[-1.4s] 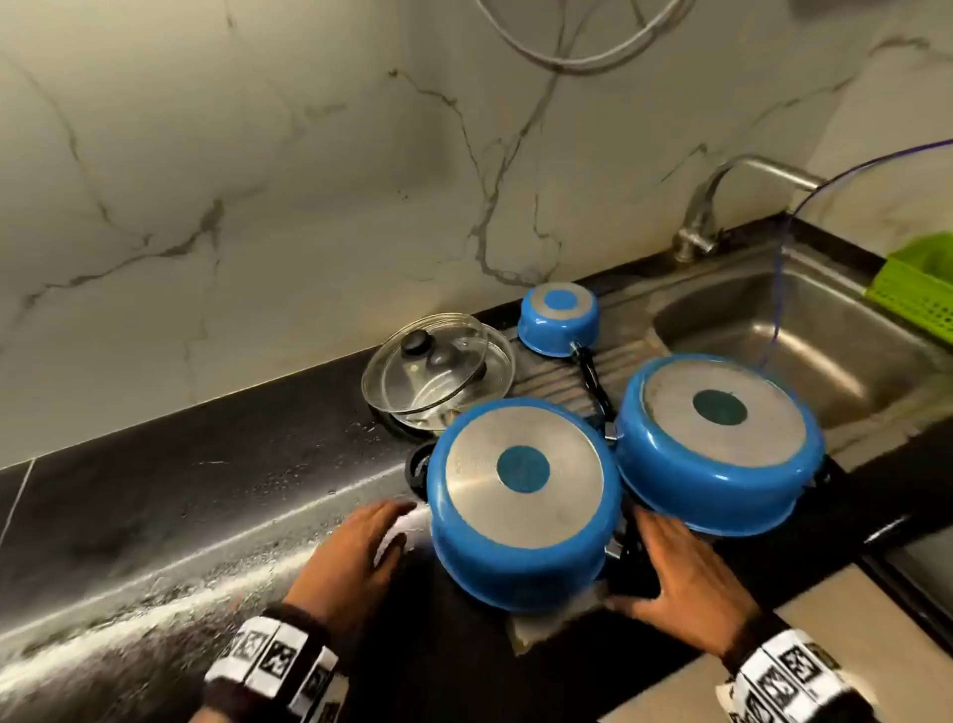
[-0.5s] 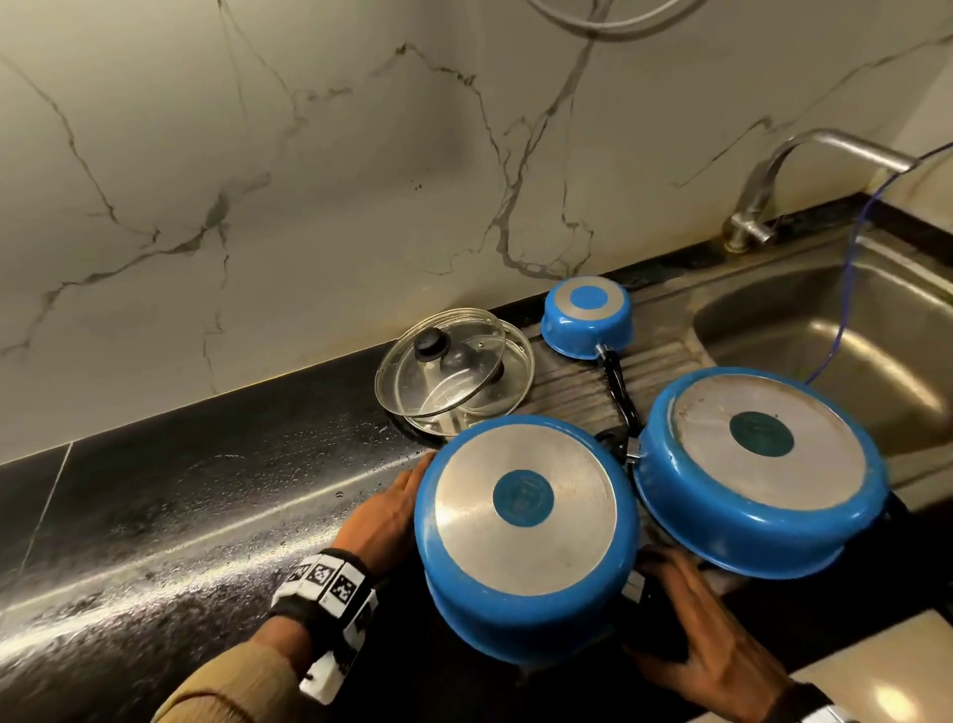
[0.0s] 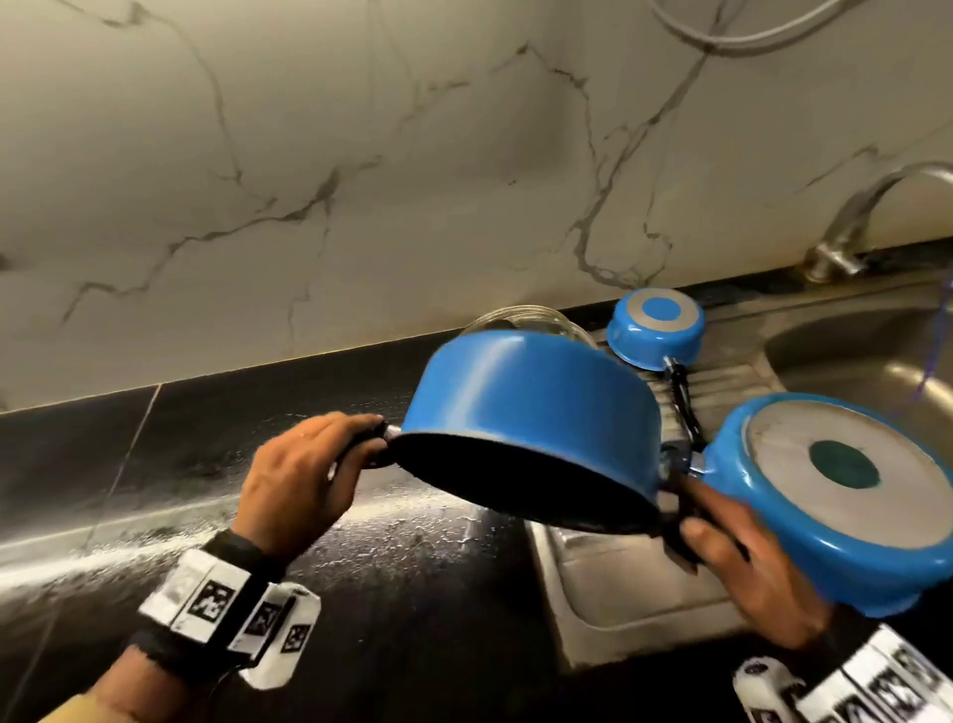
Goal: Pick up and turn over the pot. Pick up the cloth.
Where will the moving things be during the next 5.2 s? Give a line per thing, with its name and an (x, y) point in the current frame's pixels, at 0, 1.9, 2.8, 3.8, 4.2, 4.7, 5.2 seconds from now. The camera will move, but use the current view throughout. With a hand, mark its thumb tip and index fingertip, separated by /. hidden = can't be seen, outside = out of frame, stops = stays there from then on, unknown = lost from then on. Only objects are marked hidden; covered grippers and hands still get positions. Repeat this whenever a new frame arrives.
blue two-handled pot: (529, 429) (73, 344) (227, 501) (212, 494) stops
left hand: (377, 441)/(381, 428) outside (68, 495)/(74, 500) (211, 678)/(244, 640) outside outside outside
right hand: (691, 531)/(655, 488) (187, 417)/(218, 411) (290, 428)/(299, 483) (513, 645)/(498, 673) outside outside outside

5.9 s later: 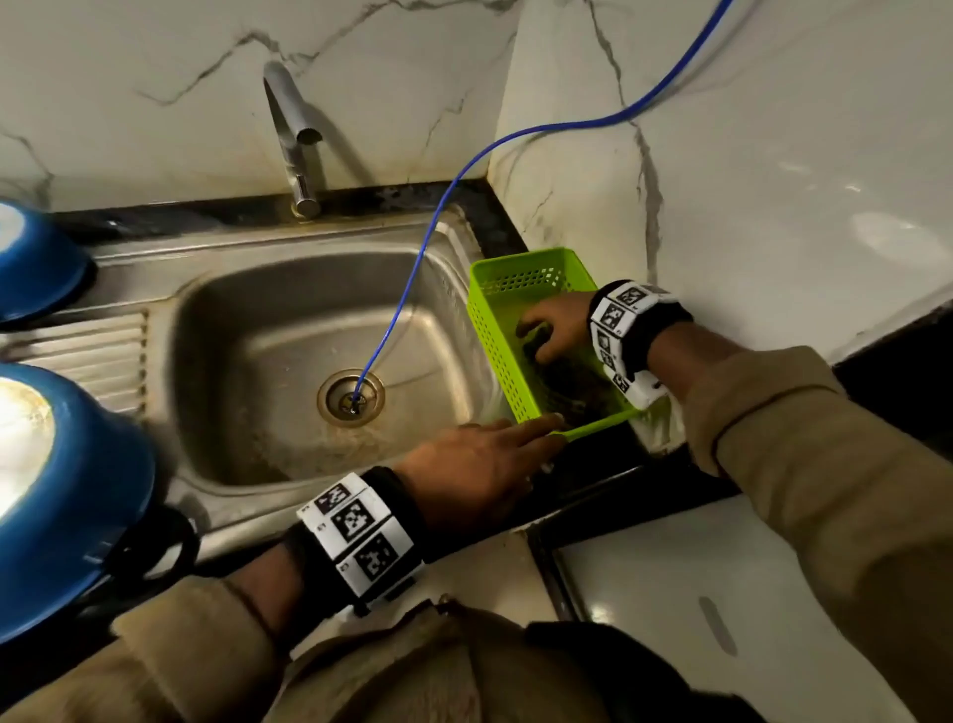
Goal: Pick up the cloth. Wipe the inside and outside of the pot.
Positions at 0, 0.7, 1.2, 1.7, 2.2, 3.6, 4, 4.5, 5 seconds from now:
brown checked cloth: (557, 365) (581, 329) (432, 423) outside outside hidden hidden hidden outside
left hand: (528, 482)/(557, 437) (536, 445)/(543, 393) (417, 436)/(411, 419) outside outside unknown
right hand: (542, 358)/(525, 331) (602, 299)/(586, 292) (474, 325)/(447, 304) outside outside unknown

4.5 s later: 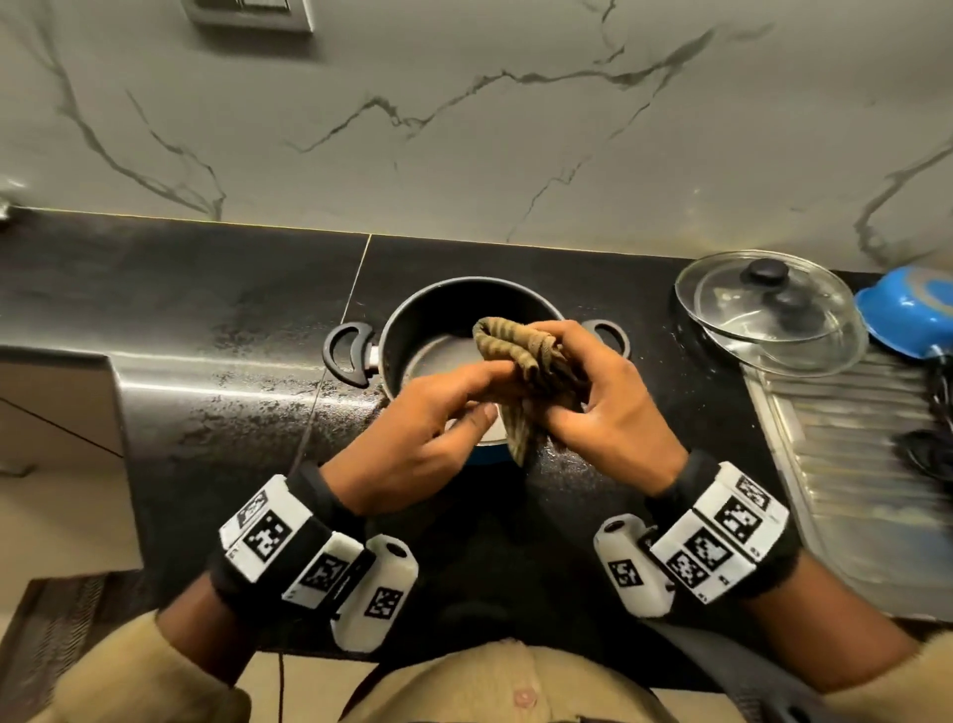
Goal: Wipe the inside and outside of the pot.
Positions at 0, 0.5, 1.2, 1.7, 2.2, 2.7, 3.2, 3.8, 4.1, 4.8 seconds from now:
blue two-handled pot: (459, 346) (474, 371) (517, 365) (517, 362) (505, 348) (495, 350) (494, 350) (496, 335) (494, 340) (474, 335)
brown checked cloth: (526, 365) (514, 378) (456, 442) (537, 407) (439, 421) (466, 428) (499, 415) (437, 388) (522, 384) (443, 405)
left hand: (499, 406)/(529, 371) (378, 325)/(350, 343) (416, 320)/(387, 366) (418, 336)/(386, 378) (407, 330)/(383, 370) (389, 315)/(371, 353) (388, 321)/(367, 358) (393, 317)/(377, 354) (393, 306)/(368, 340) (387, 372)/(374, 286)
right hand: (533, 405)/(520, 337) (512, 385)/(497, 371) (454, 498)/(440, 421) (578, 466)/(548, 413) (429, 450)/(422, 379) (473, 475)/(452, 421) (539, 471)/(493, 430) (445, 442)/(426, 387) (551, 432)/(523, 411) (444, 460)/(425, 419)

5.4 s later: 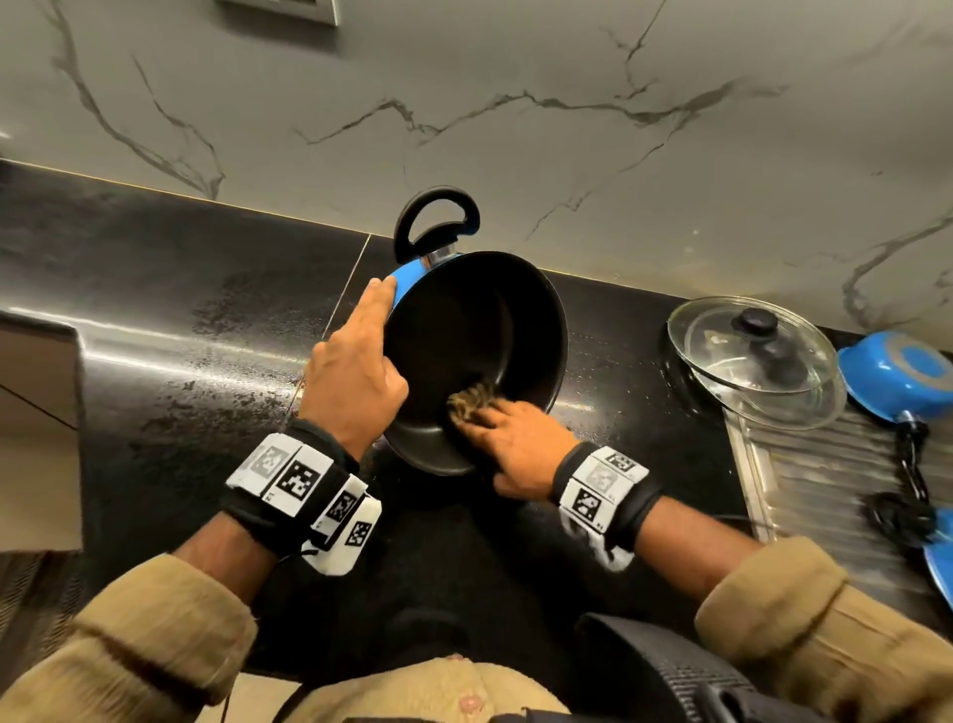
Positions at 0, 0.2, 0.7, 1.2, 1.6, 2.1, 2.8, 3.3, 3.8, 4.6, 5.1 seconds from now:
blue two-handled pot: (471, 358) (472, 354) (487, 363) (567, 372) (596, 370) (613, 371) (590, 370) (619, 373) (609, 376) (520, 428) (485, 439)
brown checked cloth: (472, 402) (421, 412) (513, 395) (525, 429) (530, 417) (586, 411) (583, 423) (552, 437) (607, 388) (534, 374) (479, 419)
left hand: (374, 366)/(388, 276) (375, 369)/(392, 280) (393, 333)/(434, 260) (479, 374)/(502, 296) (525, 433)/(496, 371) (540, 391)/(531, 326) (518, 380)/(502, 328) (557, 380)/(533, 324) (538, 377)/(518, 327) (426, 436)/(414, 443) (409, 429)/(402, 386)
right hand: (495, 477)/(456, 417) (433, 485)/(393, 414) (542, 438)/(502, 416) (540, 473)/(513, 461) (528, 484)/(509, 433) (613, 465)/(575, 424) (607, 472)/(570, 438) (544, 484)/(535, 411) (638, 428)/(614, 392) (546, 395)/(527, 365) (490, 423)/(492, 407)

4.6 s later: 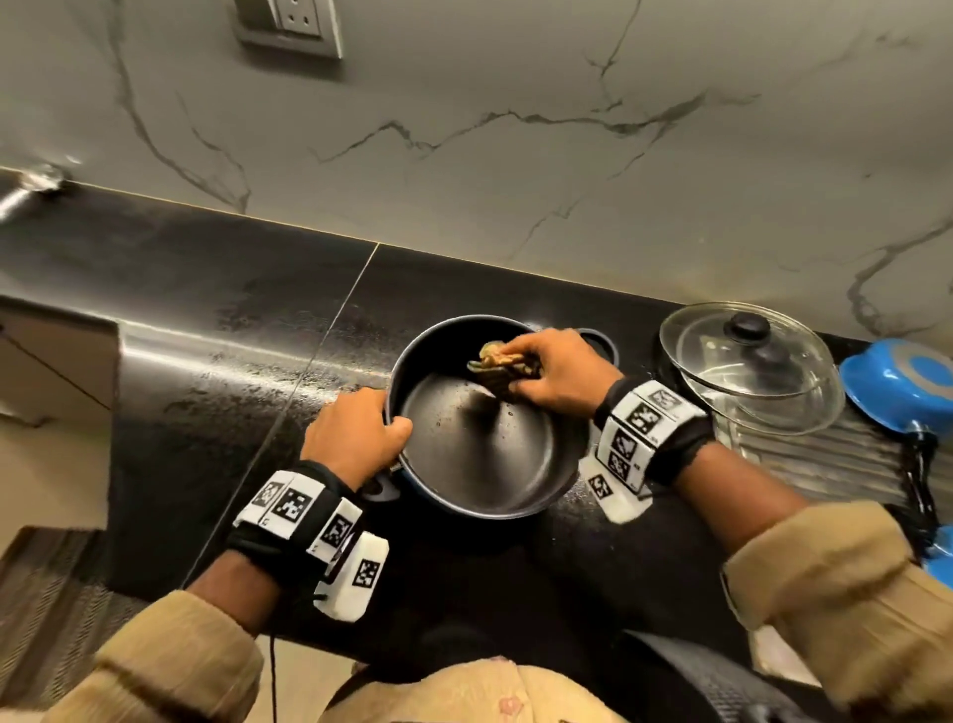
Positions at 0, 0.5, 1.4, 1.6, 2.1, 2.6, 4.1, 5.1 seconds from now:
blue two-handled pot: (490, 417) (454, 426) (445, 419) (447, 423) (448, 423) (446, 421) (442, 417) (448, 424)
brown checked cloth: (503, 367) (458, 411) (451, 491) (437, 438) (447, 424) (448, 471) (419, 440) (475, 497)
left hand: (400, 420)/(390, 427) (385, 414)/(384, 376) (373, 412)/(369, 367) stops
right hand: (513, 386)/(498, 359) (467, 414)/(471, 400) (462, 485)/(445, 502) (454, 424)/(432, 418) (475, 443)/(438, 391) (456, 477)/(463, 468) (414, 448)/(411, 440) (480, 494)/(470, 493)

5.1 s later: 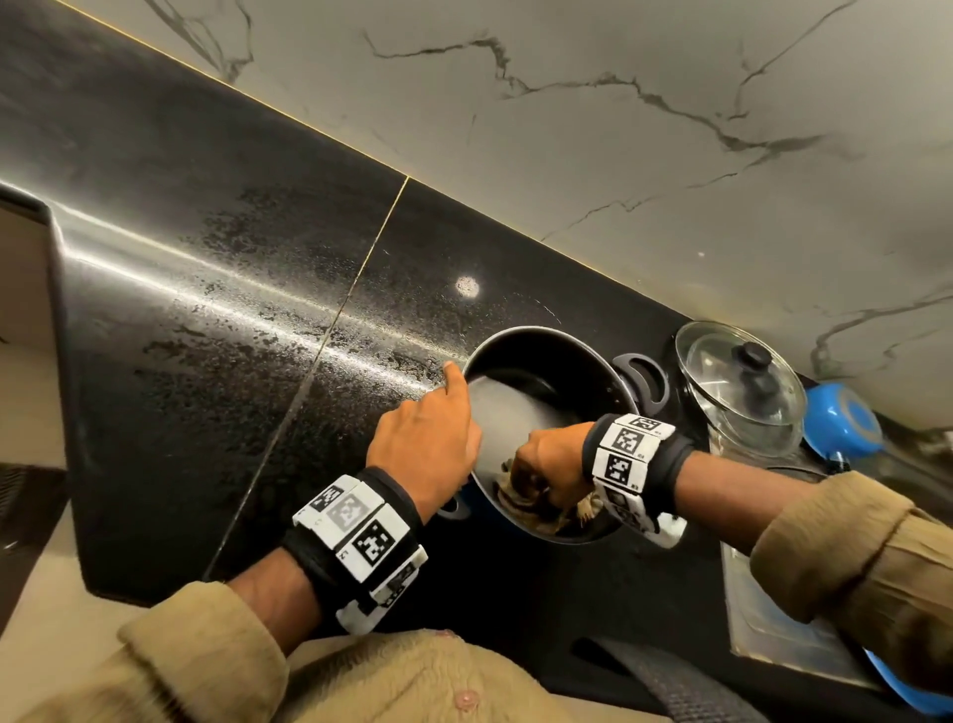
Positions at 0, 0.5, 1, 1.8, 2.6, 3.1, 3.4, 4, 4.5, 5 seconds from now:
blue two-handled pot: (548, 434) (540, 427) (556, 431) (681, 436) (692, 432) (639, 392) (598, 423) (589, 469) (630, 514) (732, 460)
brown checked cloth: (539, 501) (509, 489) (571, 513) (819, 377) (700, 355) (625, 426) (683, 366) (683, 410) (764, 457) (770, 463)
left hand: (467, 409)/(452, 349) (465, 418)/(447, 358) (488, 431)/(484, 386) (680, 456)/(631, 409) (663, 478)/(660, 422) (573, 461)/(571, 423) (525, 495)/(556, 449) (512, 516)/(483, 509) (467, 523)/(501, 539) (738, 538)/(701, 467)
right hand: (550, 501)/(529, 494) (505, 490)/(469, 475) (585, 529)/(567, 511) (815, 387)/(816, 375) (696, 378)/(697, 345) (643, 468)/(620, 452) (679, 380)/(680, 354) (716, 372)/(677, 347) (767, 404)/(763, 404) (775, 416)/(788, 403)

